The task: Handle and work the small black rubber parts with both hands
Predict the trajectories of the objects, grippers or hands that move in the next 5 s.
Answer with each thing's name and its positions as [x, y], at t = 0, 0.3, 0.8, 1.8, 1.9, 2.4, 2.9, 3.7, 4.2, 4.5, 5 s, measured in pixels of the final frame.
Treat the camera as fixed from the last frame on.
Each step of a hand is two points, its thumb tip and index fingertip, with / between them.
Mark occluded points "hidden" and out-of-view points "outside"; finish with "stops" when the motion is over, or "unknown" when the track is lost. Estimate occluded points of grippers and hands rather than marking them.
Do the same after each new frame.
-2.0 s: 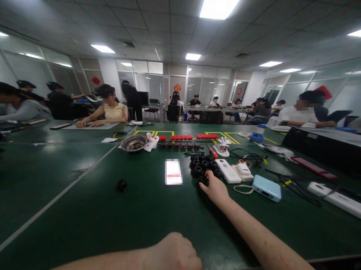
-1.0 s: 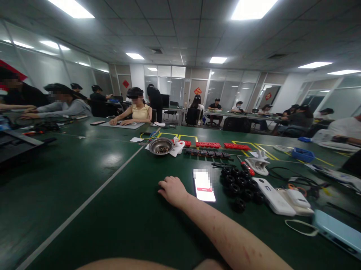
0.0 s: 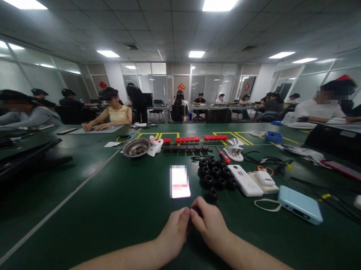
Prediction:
black cylindrical rubber part: [191, 235] [188, 221] [182, 224] [181, 221] [182, 223] [180, 223] stops
left hand: [190, 208]/[194, 224] [181, 203]/[182, 232] [182, 229]/[180, 234] [177, 214]/[178, 231] [179, 218]/[178, 232] [182, 223]/[178, 232] [182, 223]/[181, 227] [180, 219]/[180, 224] [181, 222]/[182, 221] [180, 221]/[184, 218] [181, 225]/[184, 221]
right hand: [190, 210]/[191, 214] [183, 222]/[184, 216] [180, 232]/[179, 226] [187, 231]/[185, 207] [188, 222]/[186, 216] [183, 240]/[185, 214] [186, 225]/[187, 223] [188, 232]/[184, 210] [187, 231]/[186, 212] [186, 230]/[184, 218] [186, 229]/[185, 224]

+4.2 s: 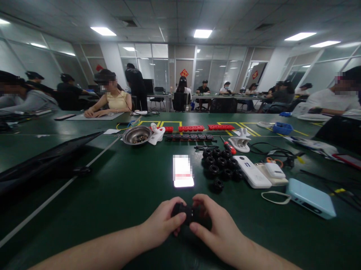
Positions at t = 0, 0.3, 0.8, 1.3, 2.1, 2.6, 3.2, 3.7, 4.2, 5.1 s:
left hand: [187, 213]/[187, 212] [187, 213]/[189, 208] [187, 217]/[190, 211] [188, 220]/[189, 212] [188, 218]/[188, 206] [189, 221]/[189, 207] [188, 220]/[189, 207] [188, 216]/[188, 208] stops
right hand: [193, 223]/[191, 203] [192, 221]/[189, 209] [192, 221]/[191, 215] [192, 219]/[191, 218] [191, 220]/[192, 215] [193, 217]/[194, 219] [192, 220]/[191, 216] [193, 222]/[190, 210] [193, 224]/[189, 204] [193, 221]/[191, 208]

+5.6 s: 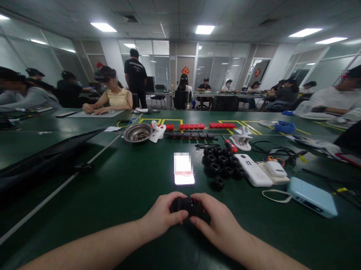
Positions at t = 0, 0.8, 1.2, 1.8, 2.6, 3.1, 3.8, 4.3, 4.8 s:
left hand: [189, 213]/[189, 202] [190, 218]/[190, 201] [191, 222]/[191, 204] [190, 211]/[189, 202] [190, 215]/[191, 202] [189, 212]/[190, 203] [191, 219]/[190, 201] [190, 219]/[191, 203] [189, 213]/[190, 204]
right hand: [194, 218]/[190, 200] [194, 209]/[194, 213] [194, 213]/[195, 212] [193, 217]/[189, 203] [194, 214]/[191, 209] [194, 218]/[189, 201] [193, 214]/[193, 213] [193, 214]/[192, 210] [193, 217]/[190, 208]

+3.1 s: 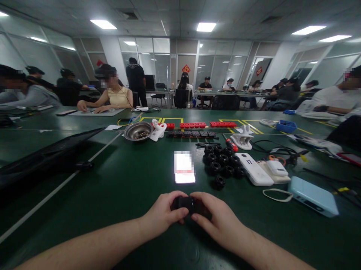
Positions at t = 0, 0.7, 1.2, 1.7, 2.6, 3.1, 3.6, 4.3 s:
left hand: [190, 210]/[190, 201] [192, 217]/[191, 199] [191, 218]/[192, 202] [190, 211]/[191, 203] [191, 216]/[191, 201] [191, 212]/[191, 202] [190, 212]/[191, 201] [191, 218]/[189, 201]
right hand: [195, 216]/[190, 200] [194, 212]/[194, 212] [194, 213]/[193, 209] [194, 215]/[190, 206] [194, 215]/[191, 206] [195, 217]/[190, 201] [195, 214]/[191, 202] [195, 209]/[195, 208]

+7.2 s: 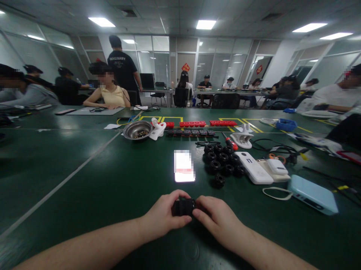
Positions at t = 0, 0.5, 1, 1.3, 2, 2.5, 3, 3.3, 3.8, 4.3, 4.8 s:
right hand: [194, 210]/[196, 215] [193, 210]/[198, 218] [193, 210]/[196, 214] [194, 207]/[196, 214] [194, 213]/[193, 211] [194, 213]/[191, 209] [194, 212]/[192, 209] [193, 211]/[197, 214] [194, 208]/[196, 212] stops

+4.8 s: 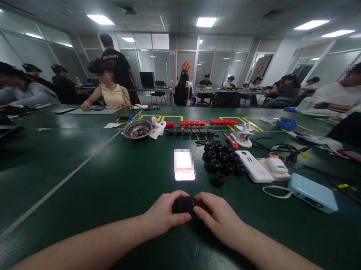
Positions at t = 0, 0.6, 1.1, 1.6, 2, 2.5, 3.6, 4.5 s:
right hand: [194, 207]/[195, 210] [194, 211]/[194, 209] [194, 210]/[193, 204] [194, 207]/[194, 207] [194, 211]/[192, 203] [195, 212]/[190, 199] [194, 207]/[194, 207] [195, 208]/[193, 204]

